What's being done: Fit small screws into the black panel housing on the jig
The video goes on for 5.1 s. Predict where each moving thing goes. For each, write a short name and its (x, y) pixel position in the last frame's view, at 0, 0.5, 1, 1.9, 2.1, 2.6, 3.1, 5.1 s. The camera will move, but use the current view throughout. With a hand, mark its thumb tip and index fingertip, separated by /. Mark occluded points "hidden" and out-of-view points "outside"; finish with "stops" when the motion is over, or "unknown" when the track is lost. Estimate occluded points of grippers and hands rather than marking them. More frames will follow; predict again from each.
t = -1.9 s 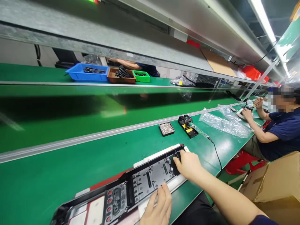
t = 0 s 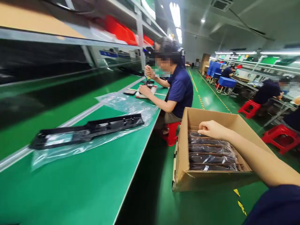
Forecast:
cardboard box of bagged parts: (216, 153) (209, 156) (203, 162) (210, 159) (212, 160) (213, 158) (209, 160) (211, 161)
right hand: (199, 132)/(201, 131) (249, 202)/(239, 194) outside/(221, 220) outside outside outside/(211, 219) (206, 209)/(205, 204) unknown

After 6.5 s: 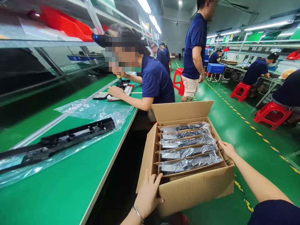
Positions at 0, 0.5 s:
left hand: (159, 203)/(162, 175) (160, 191)/(161, 175)
right hand: (219, 142)/(220, 144) (220, 143)/(227, 149)

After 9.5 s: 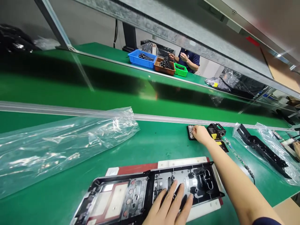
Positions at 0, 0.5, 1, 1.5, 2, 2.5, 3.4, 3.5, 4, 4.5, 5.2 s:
small brass screw: hidden hidden (185, 189) (183, 209) (185, 210) (186, 211) (186, 210) (188, 201) (194, 172) stops
right hand: (195, 131)/(195, 132) (195, 130)/(195, 132) (186, 185)/(187, 190) (194, 209)/(180, 211) (193, 219)/(181, 211) (193, 206)/(194, 203) (195, 209)/(190, 210) (199, 194)/(197, 196) (196, 170)/(195, 175) (196, 167)/(196, 169) (197, 169)/(199, 172)

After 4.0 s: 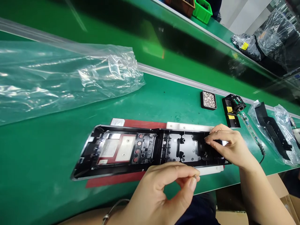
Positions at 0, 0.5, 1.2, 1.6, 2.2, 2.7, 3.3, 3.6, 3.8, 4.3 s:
small brass screw: (195, 176) (194, 176) (193, 173) (197, 175) (207, 154) stops
corded soldering iron: (251, 130) (251, 130) (251, 130) (251, 130) (251, 130) (251, 130) (251, 130) (251, 130) (257, 130) (274, 129)
left hand: (195, 180)/(206, 178) (193, 177)/(200, 176) (192, 172)/(203, 170) (195, 177)/(209, 178) (194, 179)/(208, 170) (194, 180)/(204, 171) (186, 174)/(199, 169) (186, 173)/(201, 168) (182, 172)/(201, 169) (190, 172)/(202, 166)
right hand: (209, 139)/(206, 142) (209, 136)/(208, 137) (211, 138)/(213, 141) (205, 174)/(201, 175) (214, 155)/(209, 158) (210, 150)/(207, 154) (245, 147)/(245, 147) (254, 134)/(249, 135) (264, 135)/(258, 133) (278, 131)/(267, 126)

